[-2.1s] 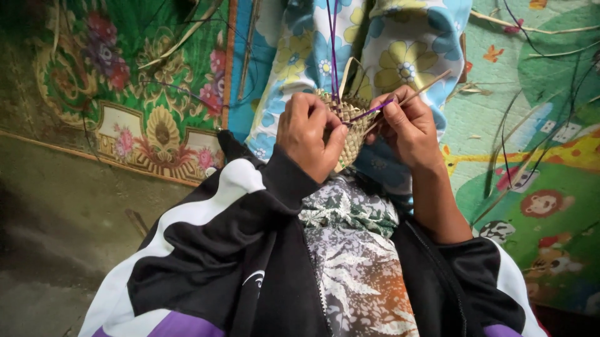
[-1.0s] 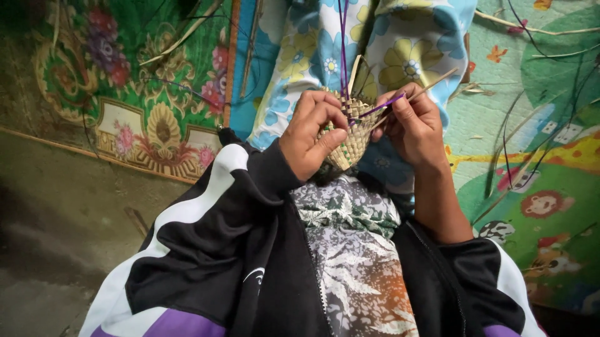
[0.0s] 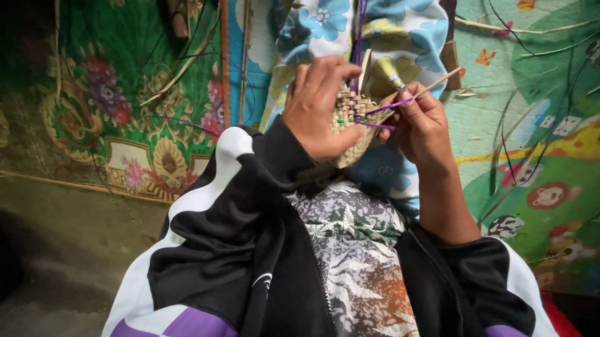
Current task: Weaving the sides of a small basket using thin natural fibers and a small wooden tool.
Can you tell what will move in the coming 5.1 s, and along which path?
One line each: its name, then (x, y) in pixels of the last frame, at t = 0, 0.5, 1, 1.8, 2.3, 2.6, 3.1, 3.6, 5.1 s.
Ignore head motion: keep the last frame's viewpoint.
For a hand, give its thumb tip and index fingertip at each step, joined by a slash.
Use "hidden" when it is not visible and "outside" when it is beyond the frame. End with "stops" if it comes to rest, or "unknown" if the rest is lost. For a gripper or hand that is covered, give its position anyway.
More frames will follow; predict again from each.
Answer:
small woven basket: (352, 124) (352, 135) (353, 136) (352, 135) (349, 137) (351, 138) (347, 133) (359, 111) (355, 109)
thin wooden stick tool: (422, 93) (430, 98) (445, 109) (417, 118) (412, 93) (412, 95) (419, 100) (420, 104) (409, 83)
purple fiber strip: (386, 108) (376, 101) (347, 120) (342, 116) (339, 121) (340, 121) (360, 123) (379, 104) (348, 100)
left hand: (356, 124)/(356, 71) (380, 114)/(354, 98) (366, 84)/(349, 106) (365, 82)/(338, 111) (373, 88)/(347, 109) (372, 87)/(352, 107) (344, 124)/(352, 108) (364, 118)/(364, 114) (339, 107)/(330, 114)
right hand: (409, 93)/(402, 100) (413, 98)/(412, 100) (419, 103)/(423, 109) (384, 106)/(398, 114) (386, 96)/(397, 100) (382, 98)/(395, 103) (380, 108)/(386, 103) (380, 98)/(385, 99) (392, 80)/(385, 86)

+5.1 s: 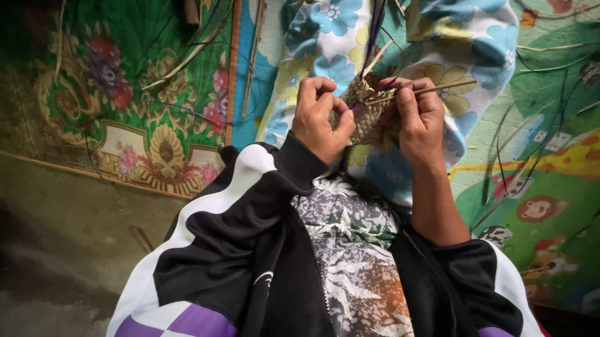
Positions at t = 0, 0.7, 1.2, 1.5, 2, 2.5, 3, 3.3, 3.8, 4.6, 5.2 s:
small woven basket: (366, 114) (366, 111) (367, 111) (365, 108) (365, 111) (365, 111) (377, 108) (388, 125) (380, 124) (376, 120) (372, 119)
thin wooden stick tool: (422, 92) (421, 92) (421, 93) (426, 94) (428, 92) (426, 94) (472, 100) (416, 100) (401, 90) (394, 87) (393, 83)
purple fiber strip: (360, 105) (359, 104) (364, 100) (363, 100) (369, 93) (368, 95) (389, 82) (420, 104) (417, 112) (409, 110) (408, 107)
left hand: (350, 112)/(341, 118) (349, 111)/(342, 118) (353, 107)/(346, 113) (350, 108)/(342, 115) (357, 105)/(351, 105) (357, 105)/(352, 103) (363, 109)/(360, 108) (391, 121)/(381, 122) (390, 127)/(375, 133) (388, 125)/(372, 131) (389, 131)/(371, 134)
right hand: (406, 87)/(397, 92) (404, 87)/(394, 92) (404, 89)/(394, 94) (412, 89)/(398, 92) (407, 95)/(407, 96) (406, 97)/(408, 97) (457, 92)/(462, 88) (426, 99)/(418, 84) (407, 117)/(406, 123) (399, 108)/(403, 118) (398, 108)/(400, 115)

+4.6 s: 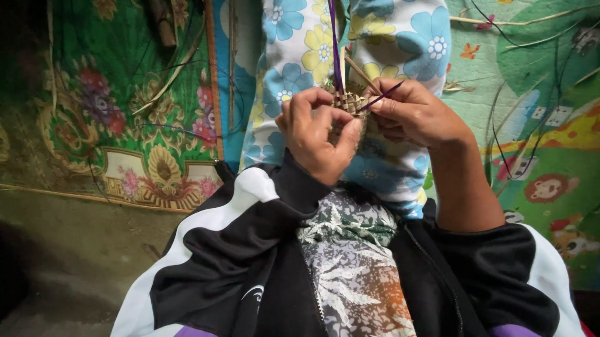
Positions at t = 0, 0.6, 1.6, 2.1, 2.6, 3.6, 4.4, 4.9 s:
small woven basket: (351, 114) (346, 114) (348, 122) (351, 129) stops
thin wooden stick tool: (366, 79) (363, 75) (408, 76) (455, 118) (425, 124) (429, 145) (439, 132) (405, 148)
purple fiber strip: (379, 99) (376, 97) (381, 87) (384, 89) (384, 89) (383, 86) stops
left hand: (360, 117)/(346, 126) (361, 123)/(345, 129) (382, 108)/(357, 67) (360, 134)/(355, 95) (357, 134)/(342, 107) (362, 137)/(358, 97) (362, 133)/(359, 96) (360, 129)/(361, 92)
right hand: (374, 98)/(379, 108) (372, 99)/(375, 105) (431, 69)/(426, 71) (439, 111)/(444, 107) (414, 122)/(427, 121) (410, 124)/(424, 137) (414, 114)/(430, 120) (390, 124)/(398, 137)

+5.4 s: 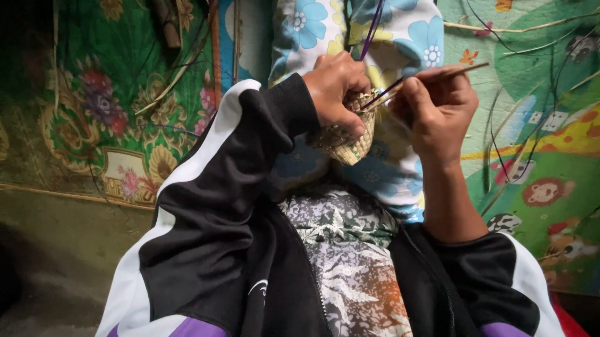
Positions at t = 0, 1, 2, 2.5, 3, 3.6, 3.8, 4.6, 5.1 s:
small woven basket: (350, 133) (347, 124) (355, 112) (360, 115) (352, 117) (346, 120) stops
thin wooden stick tool: (436, 78) (417, 82) (406, 81) (406, 84) (409, 75) (414, 77) (411, 77) (410, 82) (411, 83)
purple fiber strip: (381, 95) (388, 82) (380, 85) (380, 89) (373, 91) (368, 86) stops
left hand: (359, 137)/(359, 100) (365, 103)/(376, 62) (366, 135)/(365, 130) (367, 146)/(360, 146) (361, 134)/(359, 127) (347, 115)/(336, 119) (345, 117)/(332, 126) stops
right hand: (411, 83)/(423, 78) (383, 90)/(387, 88) (368, 133)/(373, 128) (390, 121)/(381, 114) (401, 92)/(403, 84) (402, 79)/(397, 82) (399, 80)/(394, 83) stops

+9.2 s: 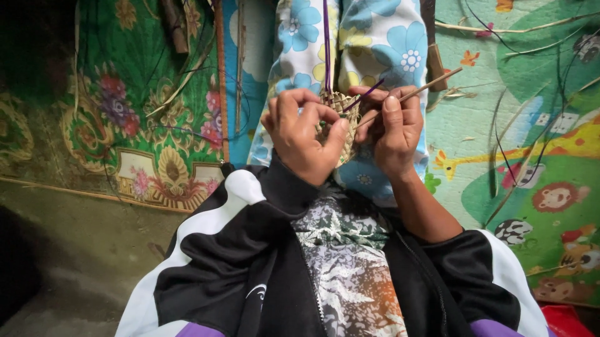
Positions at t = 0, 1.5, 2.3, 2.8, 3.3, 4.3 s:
small woven basket: (341, 124) (341, 128) (351, 119) (382, 76) (375, 94) (374, 114)
thin wooden stick tool: (411, 95) (408, 97) (423, 130) (412, 132) (466, 163) (531, 139)
purple fiber strip: (363, 95) (364, 101) (371, 76) (357, 122) (345, 109) (359, 133)
left hand: (347, 115)/(333, 123) (344, 119)/(332, 127) (354, 94)/(355, 84) (374, 123)/(356, 127) (356, 111)/(347, 119) (341, 119)/(347, 115)
right hand: (396, 97)/(392, 104) (396, 100)/(393, 107) (400, 137)/(401, 130) (381, 130)/(398, 105) (432, 166)/(431, 150) (528, 135)/(527, 143)

